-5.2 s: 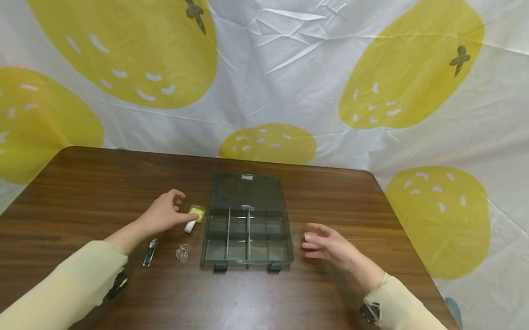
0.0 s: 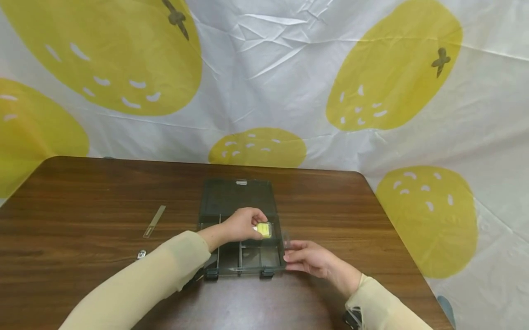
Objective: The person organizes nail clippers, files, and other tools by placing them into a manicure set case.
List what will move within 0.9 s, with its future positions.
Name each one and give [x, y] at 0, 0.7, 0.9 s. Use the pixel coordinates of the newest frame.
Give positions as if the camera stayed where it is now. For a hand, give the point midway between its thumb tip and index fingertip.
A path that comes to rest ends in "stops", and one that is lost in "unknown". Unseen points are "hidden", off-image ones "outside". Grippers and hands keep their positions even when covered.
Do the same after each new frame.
left hand: [267, 227] [249, 203] [233, 197]

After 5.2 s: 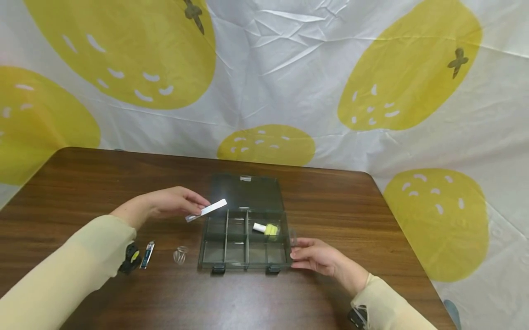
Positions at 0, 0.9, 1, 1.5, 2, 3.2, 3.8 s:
metal nail file: [207, 210] [239, 222] [243, 224] [255, 231] [265, 237] [266, 255] [266, 255]
left hand: [212, 208] [243, 219] [246, 221] [259, 227] [267, 233] [259, 215] [213, 201]

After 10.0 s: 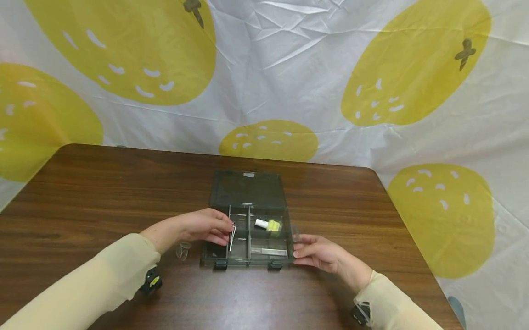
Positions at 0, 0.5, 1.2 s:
silver and teal nail clipper: [232, 237] [233, 239] [237, 248]

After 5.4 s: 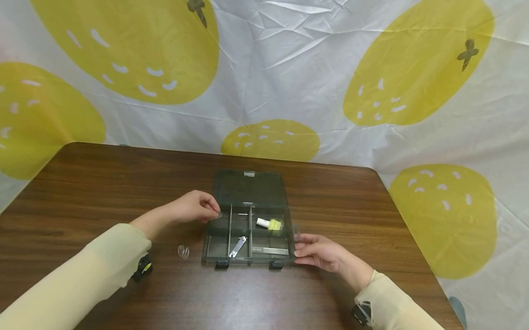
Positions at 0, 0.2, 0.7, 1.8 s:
clear artificial nail tip: [219, 215] [225, 215] [238, 215] hidden
left hand: [223, 213] [230, 212] [241, 211] [222, 212]

